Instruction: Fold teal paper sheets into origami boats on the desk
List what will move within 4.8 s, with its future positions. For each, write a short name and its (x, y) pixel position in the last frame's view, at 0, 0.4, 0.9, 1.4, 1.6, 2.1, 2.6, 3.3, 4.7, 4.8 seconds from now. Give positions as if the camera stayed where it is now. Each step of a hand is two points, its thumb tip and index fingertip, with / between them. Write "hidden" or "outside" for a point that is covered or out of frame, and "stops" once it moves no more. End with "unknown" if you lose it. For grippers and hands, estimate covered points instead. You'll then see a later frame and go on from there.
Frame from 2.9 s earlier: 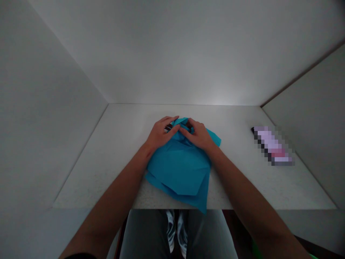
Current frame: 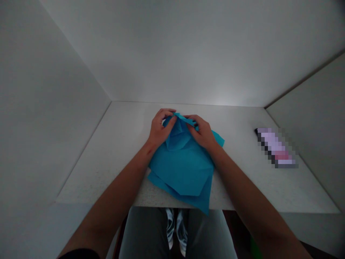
teal paper sheet: (180, 131) (181, 125) (181, 125) (173, 125) (174, 125) (184, 127) (185, 148) (182, 153) (136, 124) (124, 132)
stack of teal paper sheets: (184, 170) (184, 170) (184, 170) (184, 170) (184, 170) (184, 170) (184, 170) (183, 176) (137, 134) (126, 141)
left hand: (176, 116)/(174, 118) (154, 106)/(156, 114) (146, 103)/(145, 108) (143, 106)/(144, 110) (145, 107)/(146, 110) (152, 126)/(146, 129) (176, 163)/(156, 147) (164, 170)/(155, 157) (117, 141)/(116, 137) (111, 151)/(110, 146)
right hand: (187, 124)/(184, 121) (199, 114)/(195, 110) (207, 110)/(204, 108) (204, 127)/(204, 121) (199, 128)/(201, 126) (212, 116)/(212, 117) (202, 131)/(204, 124) (196, 134)/(194, 126) (195, 118)/(196, 112) (192, 121)/(193, 116)

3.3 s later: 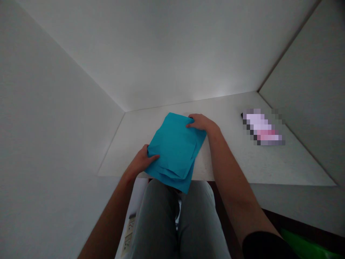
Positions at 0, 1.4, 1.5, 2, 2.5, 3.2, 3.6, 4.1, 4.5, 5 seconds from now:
teal paper sheet: (175, 142) (138, 125) (131, 131) (130, 136) (123, 131) (172, 130) (169, 138) (173, 118) (175, 115) (172, 116)
stack of teal paper sheets: (176, 160) (140, 131) (133, 137) (132, 142) (126, 135) stops
left hand: (158, 155)/(153, 147) (127, 137)/(127, 135) (124, 144)/(124, 141) (126, 156)/(124, 151) (110, 132)/(110, 134) (160, 119)/(158, 120) (155, 115)/(159, 118) (161, 117)/(162, 116) (167, 124)/(165, 116) (157, 115)/(158, 114)
right hand: (186, 127)/(186, 120) (178, 113)/(182, 108) (177, 116)/(181, 112) (177, 119)/(179, 116) (179, 114)/(182, 114) (190, 110)/(189, 104) (178, 122)/(181, 124) (182, 112)/(184, 112) (186, 109)/(186, 106) (185, 111)/(186, 110)

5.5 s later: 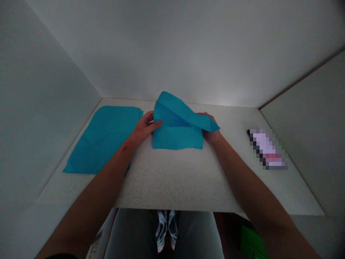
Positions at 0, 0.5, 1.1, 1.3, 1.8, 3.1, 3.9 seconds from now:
teal paper sheet: (179, 126) (175, 133) (172, 132) (172, 127) (172, 123) (175, 115) (175, 131)
left hand: (161, 120)/(159, 114) (157, 119)/(156, 114) (153, 112)/(153, 111) (158, 116)/(151, 111) (152, 110)/(151, 115) (158, 116)/(154, 115) (167, 131)/(168, 124)
right hand: (202, 113)/(194, 117) (195, 116)/(190, 118) (194, 119)/(195, 107) (192, 121)/(191, 111) (193, 117)/(196, 121) (195, 116)/(196, 112) (184, 129)/(180, 124)

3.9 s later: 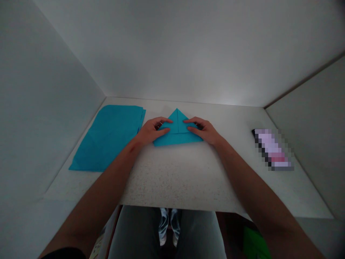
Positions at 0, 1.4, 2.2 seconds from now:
teal paper sheet: (178, 129) (175, 131) (182, 120)
left hand: (170, 129)/(171, 123) (167, 132)/(165, 124) (166, 123)/(162, 119)
right hand: (187, 128)/(183, 123) (187, 127)/(187, 123) (195, 119)/(198, 115)

